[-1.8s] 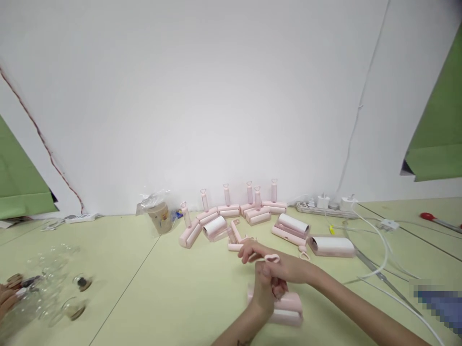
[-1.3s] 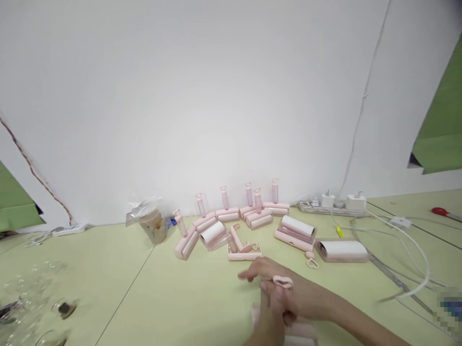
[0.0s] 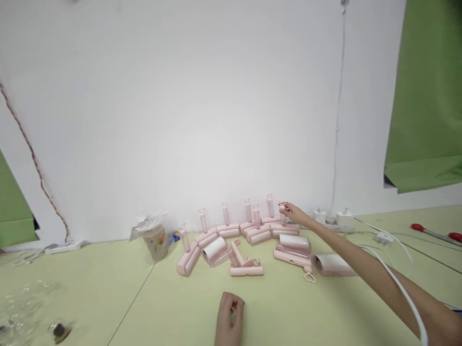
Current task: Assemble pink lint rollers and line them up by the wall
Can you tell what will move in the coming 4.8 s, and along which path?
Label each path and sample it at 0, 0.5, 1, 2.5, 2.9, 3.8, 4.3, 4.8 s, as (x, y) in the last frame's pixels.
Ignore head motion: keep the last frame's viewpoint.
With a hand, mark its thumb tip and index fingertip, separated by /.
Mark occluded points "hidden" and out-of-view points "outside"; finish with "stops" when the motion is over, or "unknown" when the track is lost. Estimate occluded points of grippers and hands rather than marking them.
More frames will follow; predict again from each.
white adhesive roll: (294, 242) (291, 242) (303, 308) outside outside (279, 316) (279, 318) (242, 321)
translucent pink roller cover: (294, 248) (291, 247) (296, 300) (267, 314) stops
round pink end cap: hidden hidden hidden (279, 308) (283, 317) hidden hidden hidden
round pink end cap: hidden hidden hidden outside outside outside (289, 323) outside
left hand: (240, 298)/(243, 309) (242, 300)/(245, 311) (264, 289)/(263, 292) (275, 310)/(284, 304) (279, 320)/(293, 314) (260, 299)/(271, 296) (258, 299)/(269, 295) (231, 290)/(243, 298)
right hand: (277, 206)/(276, 202) (291, 232)/(289, 232) (296, 284)/(287, 294) (294, 339)/outside (297, 339)/outside outside/(283, 312) (290, 337)/(277, 296) (274, 266)/(268, 260)

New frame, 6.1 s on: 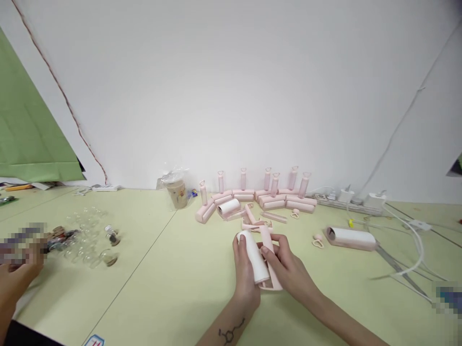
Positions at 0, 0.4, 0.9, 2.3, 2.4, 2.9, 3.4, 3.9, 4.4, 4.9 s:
white adhesive roll: (254, 257) (270, 268) (306, 302) (295, 279) (300, 262) (288, 272) (288, 282) stops
translucent pink roller cover: (290, 253) (290, 253) (290, 253) (290, 253) (283, 259) (301, 288) (297, 289) (290, 286) (293, 286) (295, 288)
pink roller frame: (270, 258) (284, 266) (324, 300) (313, 277) (317, 262) (287, 259) (288, 269) stops
pink roller handle tube: (274, 217) (274, 217) (274, 217) (274, 217) (274, 217) (274, 217) (274, 217) (300, 245) (292, 255) (290, 260)
left hand: (243, 235)/(250, 234) (282, 255)/(261, 235) outside/(312, 290) (296, 309)/(271, 238) (275, 279)/(253, 228) (282, 293)/(269, 260) (280, 292)/(269, 262) (279, 293)/(269, 260) (280, 290)/(271, 261) (279, 294)/(268, 258)
right hand: (263, 248)/(264, 244) (279, 255)/(277, 253) (337, 310)/(336, 309) (312, 272)/(293, 263) (311, 249)/(294, 243) (282, 258)/(269, 250) (277, 220)/(274, 213) (307, 233)/(307, 238) (293, 243)/(298, 252) (288, 247)/(288, 253)

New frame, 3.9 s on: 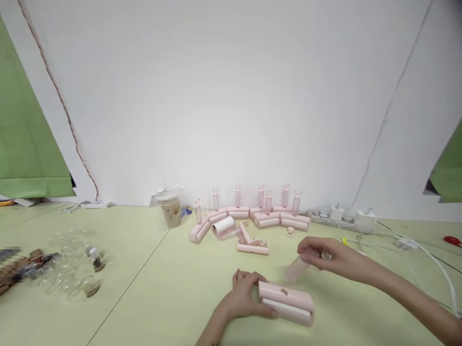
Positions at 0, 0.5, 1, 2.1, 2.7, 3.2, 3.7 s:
translucent pink roller cover: (287, 316) (288, 317) (290, 318) (298, 314) (296, 313) (289, 297) hidden
pink roller frame: (286, 295) (287, 296) (288, 298) (298, 300) (297, 300) (293, 297) (265, 277)
pink roller handle tube: (297, 268) (289, 279) (288, 286) hidden hidden hidden hidden
left hand: (279, 327)/(268, 287) (280, 323)/(269, 287) (279, 328)/(266, 284) (301, 277)/(293, 281) (302, 279)/(300, 284) (302, 289)/(302, 290) (293, 273)/(294, 278)
right hand: (302, 255)/(303, 260) (288, 266)/(294, 276) (285, 271)/(285, 277) (283, 261)/(286, 262) (283, 256)/(285, 263) (278, 260)/(259, 260) (284, 260)/(259, 260)

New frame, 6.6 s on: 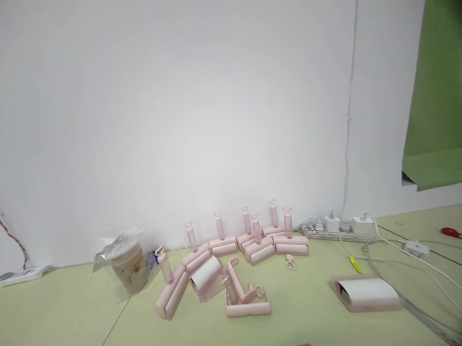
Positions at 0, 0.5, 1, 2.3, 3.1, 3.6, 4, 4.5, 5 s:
pink heart-shaped handle cap: hidden hidden outside (265, 227) stops
white adhesive roll: (206, 273) (206, 273) (206, 273) (207, 281) outside outside outside outside outside
translucent pink roller cover: (212, 285) (212, 285) (212, 285) (208, 299) outside outside outside stops
round pink end cap: hidden hidden hidden hidden hidden outside outside outside (294, 340)

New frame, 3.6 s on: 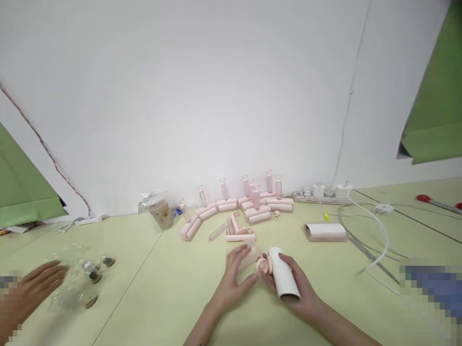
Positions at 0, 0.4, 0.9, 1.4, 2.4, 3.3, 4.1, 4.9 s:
white adhesive roll: (284, 274) (281, 284) (277, 297) (240, 253) (234, 267) (218, 261) (245, 278) (285, 329)
translucent pink roller cover: (247, 255) (232, 255) stops
pink roller frame: (240, 237) (240, 237) (240, 237) (240, 237) (240, 237) (245, 240) (257, 282) (303, 328)
round pink end cap: (263, 265) (251, 261) (258, 274) hidden hidden hidden hidden hidden
round pink end cap: (269, 266) (266, 281) (262, 300) (256, 234) hidden (217, 277) hidden hidden
left hand: (253, 274)/(250, 250) (251, 260)/(256, 255) (263, 278)/(265, 271) (222, 247)/(228, 245) (221, 249)/(231, 255) (204, 244)/(213, 244) (249, 268)/(238, 252) outside/(289, 316)

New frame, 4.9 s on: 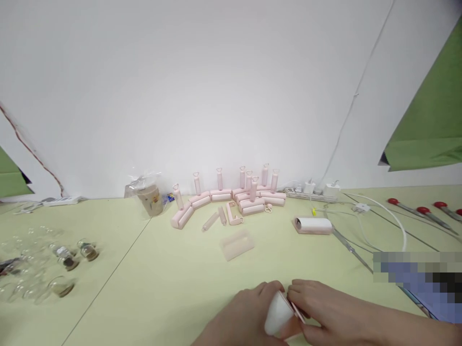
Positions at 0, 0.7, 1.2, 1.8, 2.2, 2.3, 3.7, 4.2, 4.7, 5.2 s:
white adhesive roll: (278, 314) (295, 338) (276, 301) (258, 261) (255, 271) hidden (275, 287) (276, 292) hidden hidden
translucent pink roller cover: (238, 245) (238, 245) (238, 245) (263, 272) (259, 277) (258, 279) (274, 292) (279, 296) (289, 302) (274, 317)
pink roller frame: (295, 313) (313, 337) (290, 295) (258, 244) (255, 261) (256, 264) (275, 275) (270, 283) (276, 293) (267, 298)
pink roller handle tube: (211, 221) (211, 221) (211, 221) (211, 221) (211, 221) (211, 221) hidden (277, 273) (276, 278) (265, 279)
left hand: outside/(287, 304) outside/(307, 331) (291, 328)/(278, 268) (252, 280)/(244, 245) (255, 285)/(246, 248) (255, 285)/(247, 249) (264, 298)/(255, 255) (270, 308)/(259, 278) (298, 335)/(260, 280) (257, 333)/(247, 272)
right hand: (307, 323)/(301, 326) outside (297, 331)/(285, 304) (256, 249)/(246, 238) (250, 268)/(242, 259) (246, 259)/(239, 249) unknown

